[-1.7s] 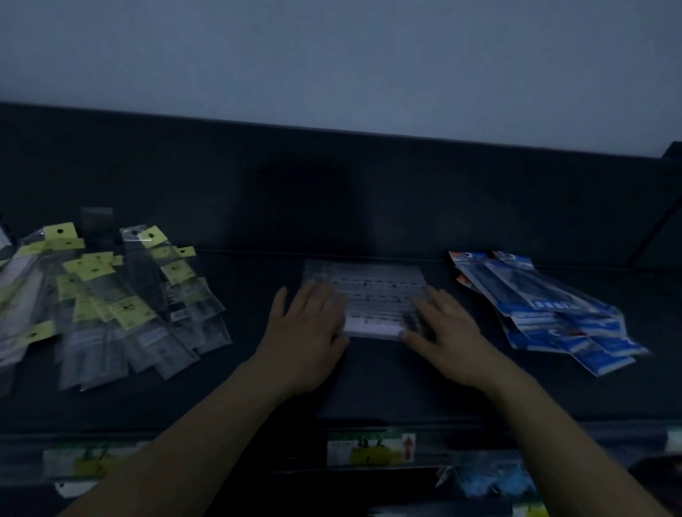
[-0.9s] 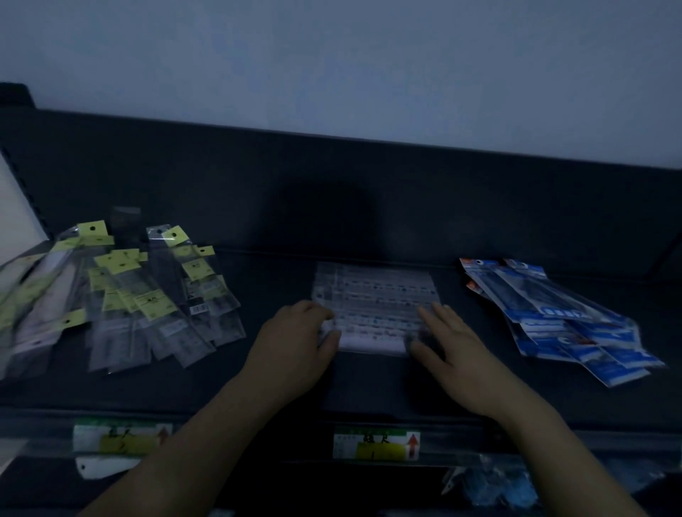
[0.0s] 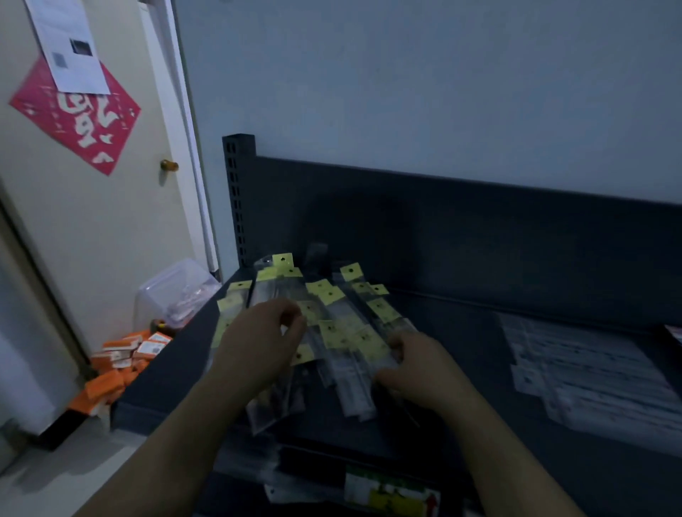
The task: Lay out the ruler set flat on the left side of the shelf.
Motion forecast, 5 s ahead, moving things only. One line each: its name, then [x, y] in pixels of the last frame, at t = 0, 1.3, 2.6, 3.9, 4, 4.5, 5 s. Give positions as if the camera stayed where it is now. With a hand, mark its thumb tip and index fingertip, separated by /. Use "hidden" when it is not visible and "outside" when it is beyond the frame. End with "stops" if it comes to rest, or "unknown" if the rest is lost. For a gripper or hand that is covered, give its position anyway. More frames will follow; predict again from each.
bundle of yellow-tagged packaged rulers: [339, 336] [330, 306] [327, 333] [274, 322] [255, 328] [289, 340] [275, 338]
yellow-tagged packaged ruler: [382, 310] [383, 313] [418, 333] [296, 319] [280, 322] hidden hidden
yellow-tagged packaged ruler: hidden hidden hidden [339, 337] [335, 333] [335, 306] hidden
left hand: [304, 311]/[304, 310] [329, 289]/[339, 302] [345, 308]/[340, 320] [290, 295]/[306, 302] [276, 298]/[290, 302] [309, 300]/[304, 318] [284, 306]/[281, 314]
right hand: [373, 360]/[384, 357] [381, 316]/[380, 336] [419, 336]/[423, 356] [337, 360]/[359, 364] [328, 372]/[357, 367] [360, 329]/[352, 347] [343, 361]/[373, 361]

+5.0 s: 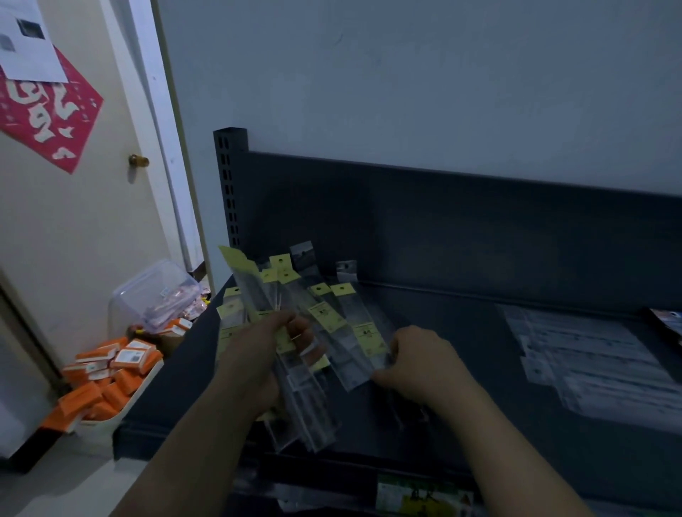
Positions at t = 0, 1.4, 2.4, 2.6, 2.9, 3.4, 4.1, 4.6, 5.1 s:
bundle of yellow-tagged packaged rulers: [282, 343] [297, 325] [295, 344] [306, 343] [275, 334] [293, 343] [289, 342] [253, 339] [175, 357]
yellow-tagged packaged ruler: [370, 341] [349, 326] [359, 303] [322, 329] hidden hidden hidden hidden hidden
clear packaged ruler: hidden hidden hidden [374, 301] [384, 308] [380, 309] [382, 340] stops
clear packaged ruler: hidden hidden hidden hidden hidden hidden [397, 312] [383, 324] [377, 325]
left hand: [297, 312]/[296, 321] [306, 296]/[323, 300] [315, 305]/[312, 320] [322, 302]/[330, 310] [285, 299]/[289, 304] [302, 306]/[311, 314] [300, 305]/[304, 316] [248, 273]/[267, 295] [181, 298]/[198, 320]
right hand: [363, 366]/[392, 363] [352, 323]/[356, 356] [370, 315]/[367, 326] [335, 339]/[329, 350] [397, 336]/[415, 338] [407, 348]/[410, 346] [406, 342]/[414, 344] [394, 339]/[403, 323] [302, 323]/[314, 321]

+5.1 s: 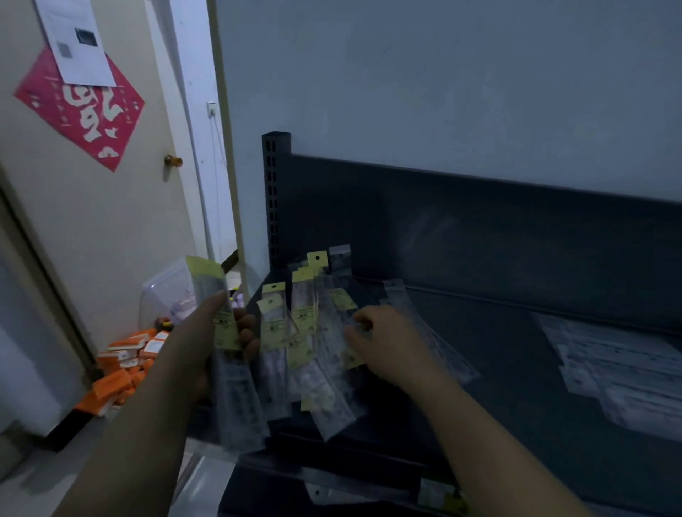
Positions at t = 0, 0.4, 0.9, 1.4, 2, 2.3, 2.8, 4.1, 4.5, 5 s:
bundle of yellow-tagged packaged rulers: [227, 346] [222, 369] [277, 374] [292, 355] [306, 358] [261, 363] [274, 359] [271, 360] [280, 361] [272, 356]
few yellow-tagged packaged rulers: [304, 352] [308, 346] [319, 328] [350, 317] [326, 352] hidden hidden hidden hidden hidden
yellow-tagged packaged ruler: hidden hidden hidden hidden hidden [316, 326] [326, 307] hidden hidden hidden
yellow-tagged packaged ruler: hidden hidden hidden hidden hidden hidden [330, 343] [330, 343] [336, 334] [345, 304]
left hand: [232, 291]/[248, 312] [244, 318]/[256, 332] [299, 335]/[303, 345] [325, 308]/[328, 319] [323, 313]/[338, 321] [275, 318]/[272, 326] [294, 314]/[293, 323] [278, 310]/[279, 320] [289, 312]/[288, 324] [273, 293]/[281, 312]
right hand: [343, 320]/[353, 320] [298, 363]/[319, 344] [333, 336]/[344, 348] [347, 349]/[348, 332] [320, 346]/[329, 372] [315, 362]/[342, 359] [354, 327]/[355, 353] [383, 343]/[372, 345] [327, 368]/[356, 353] [386, 330]/[377, 329]

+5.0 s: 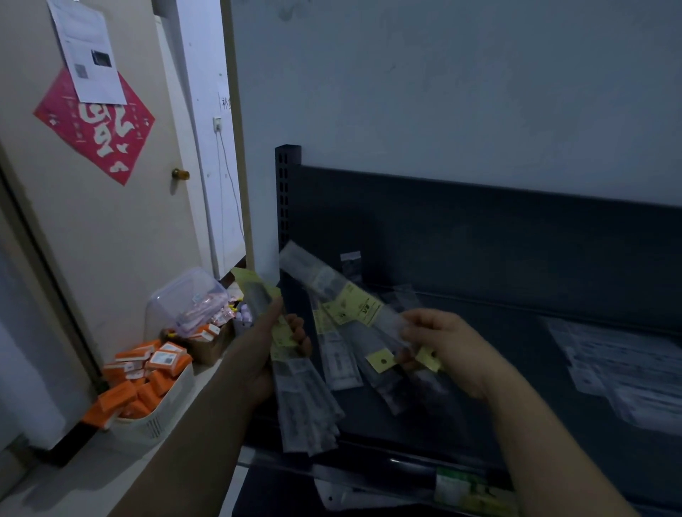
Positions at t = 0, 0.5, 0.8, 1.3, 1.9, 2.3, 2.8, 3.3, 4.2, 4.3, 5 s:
bundle of yellow-tagged packaged rulers: [290, 357] [318, 376] [330, 378] [294, 375] [315, 373] [332, 374] [335, 365] [297, 345] [385, 273] [388, 271] [396, 308]
yellow-tagged packaged ruler: [360, 306] [357, 344] [333, 368] hidden hidden hidden hidden hidden hidden hidden hidden
yellow-tagged packaged ruler: [350, 325] [350, 321] [350, 318] [350, 314] [423, 349] [331, 358] hidden hidden hidden hidden hidden
loose pile of assorted packaged rulers: hidden hidden hidden [398, 357] [398, 357] [398, 357] [386, 340] [369, 341] [391, 391] stops
left hand: [290, 296]/[299, 315] [348, 319]/[356, 340] [359, 348]/[373, 354] [316, 319]/[317, 332] [334, 312]/[340, 328] [351, 337]/[361, 342] [344, 335]/[355, 334] [303, 296]/[311, 293] [381, 241]/[392, 238] [388, 241]/[391, 236] [370, 313]/[366, 294]
right hand: [399, 331]/[390, 331] [403, 311]/[406, 301] [369, 312]/[376, 291] [375, 345]/[388, 348] [454, 291]/[458, 300] [396, 304]/[398, 308] [355, 351]/[375, 310] [369, 364]/[357, 319] [398, 325]/[399, 303] [408, 317]/[407, 293] [438, 323]/[435, 302]

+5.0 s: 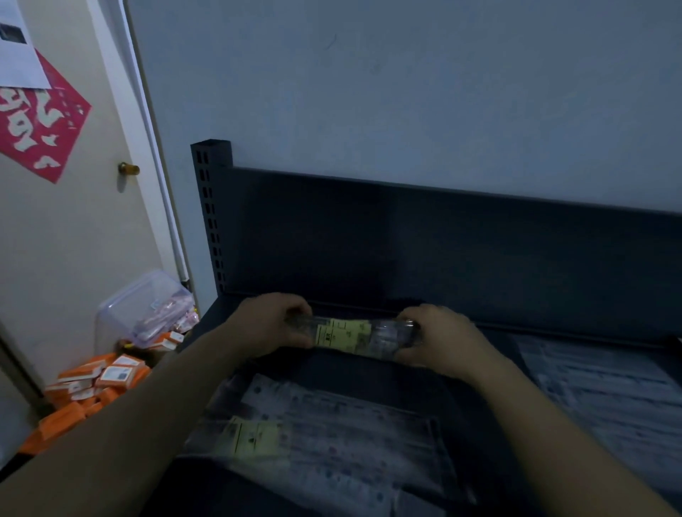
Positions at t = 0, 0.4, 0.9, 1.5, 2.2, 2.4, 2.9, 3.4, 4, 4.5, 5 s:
bundle of yellow-tagged packaged rulers: [346, 335] [350, 337] [342, 335] [348, 335] [336, 334] [335, 341] [330, 354] stops
yellow-tagged packaged ruler: [259, 439] [259, 439] [259, 439] [259, 439] [259, 439] [259, 439] [259, 439] [266, 443] [106, 432] [230, 384] [334, 374]
left hand: [315, 343]/[311, 318] [309, 346]/[301, 308] [300, 338]/[301, 308] [301, 335]/[297, 310] [302, 343]/[305, 308] [300, 356]/[305, 317] [277, 342]/[286, 305] [242, 476]/[247, 421] [59, 480]/[87, 434] [193, 410]/[203, 380] [309, 376]/[316, 360]
right hand: [394, 354]/[392, 327] [398, 353]/[407, 313] [392, 345]/[396, 313] [401, 344]/[395, 326] [364, 356]/[373, 313] [368, 364]/[376, 326] [370, 380]/[373, 336] [328, 467]/[325, 430] [352, 440]/[342, 409] [346, 450]/[323, 434] [396, 400]/[394, 382]

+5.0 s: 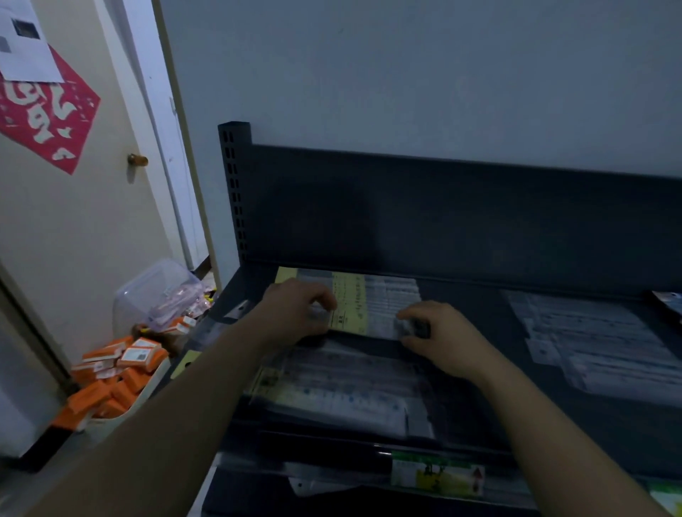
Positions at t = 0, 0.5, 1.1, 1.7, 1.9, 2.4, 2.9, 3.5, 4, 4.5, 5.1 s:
clear packaged ruler: hidden hidden [308, 352] [291, 315] [258, 328] [225, 373] [227, 373] [249, 336] [250, 310] [250, 333] [276, 372]
clear packaged ruler: hidden hidden hidden hidden hidden hidden [349, 345] [325, 297] [294, 334] [322, 307] [286, 360]
left hand: [329, 320]/[335, 307] [325, 315]/[327, 296] [256, 340]/[256, 321] [295, 311]/[304, 320] [238, 311]/[256, 322] [213, 323]/[228, 324] [224, 319]/[234, 312] [258, 306]/[266, 307] [283, 304]/[294, 312] [263, 302]/[273, 308] [294, 334]/[319, 349]
right hand: [404, 339]/[401, 326] [399, 330]/[393, 314] [371, 375]/[366, 355] [335, 363]/[336, 332] [363, 359]/[359, 336] [368, 348]/[327, 316] [359, 337]/[345, 314] [340, 325]/[340, 310] [327, 316]/[305, 332] [370, 310]/[365, 295] [337, 310]/[343, 294]

